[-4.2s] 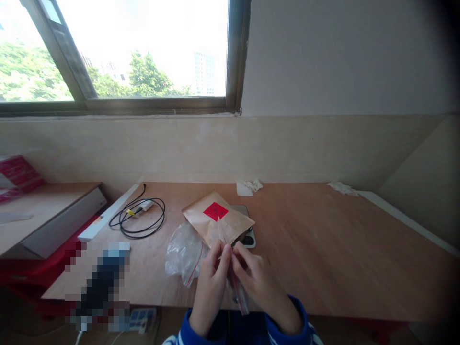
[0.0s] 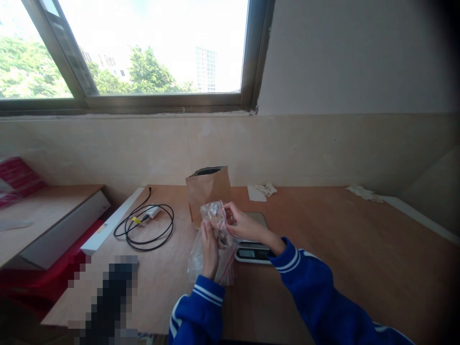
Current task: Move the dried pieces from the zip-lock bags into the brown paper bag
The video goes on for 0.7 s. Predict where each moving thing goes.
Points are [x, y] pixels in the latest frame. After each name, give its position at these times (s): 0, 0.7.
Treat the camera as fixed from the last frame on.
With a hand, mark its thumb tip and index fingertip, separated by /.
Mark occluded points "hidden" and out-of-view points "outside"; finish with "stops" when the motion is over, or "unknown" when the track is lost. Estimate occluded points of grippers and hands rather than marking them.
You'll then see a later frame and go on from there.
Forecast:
right hand: [220, 226]/[220, 215] [214, 239]/[213, 229]

